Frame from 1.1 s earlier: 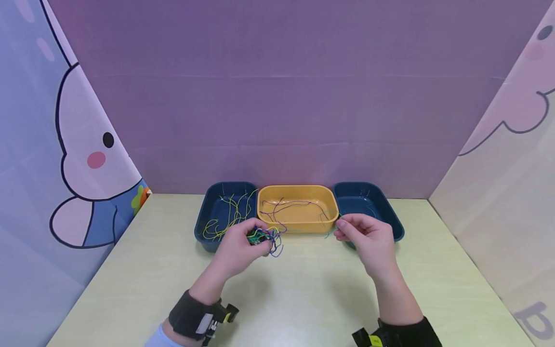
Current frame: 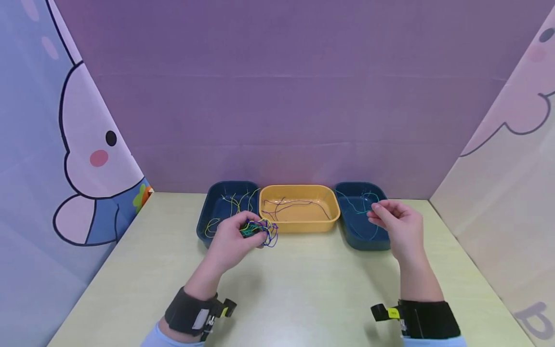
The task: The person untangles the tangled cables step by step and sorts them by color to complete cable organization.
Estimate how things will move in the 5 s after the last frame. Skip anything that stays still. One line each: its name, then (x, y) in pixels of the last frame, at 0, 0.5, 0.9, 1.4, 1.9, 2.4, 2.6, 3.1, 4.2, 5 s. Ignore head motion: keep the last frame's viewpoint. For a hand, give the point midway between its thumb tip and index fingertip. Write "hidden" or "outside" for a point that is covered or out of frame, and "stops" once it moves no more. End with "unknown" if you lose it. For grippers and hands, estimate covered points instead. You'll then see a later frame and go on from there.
tangled bundle of colored cables: (259, 231) (261, 232) (262, 232) (262, 232) (262, 233) (263, 233) (265, 234) (270, 237) (277, 244) (260, 234)
thin green cable: (357, 205) (363, 200) (364, 208) (366, 215) (368, 220) (368, 220) (368, 220) (368, 220) (368, 220) hidden
thin blue cable: hidden hidden hidden hidden hidden hidden hidden hidden (299, 246) (302, 229)
left hand: (263, 225) (265, 227) (265, 227) (265, 227) (266, 227) (268, 228) (269, 228) (275, 232) (284, 238) (267, 229)
right hand: (367, 203) (371, 199) (369, 205) (371, 204) (366, 191) (345, 212) (340, 216) (316, 227) (301, 240) (335, 221)

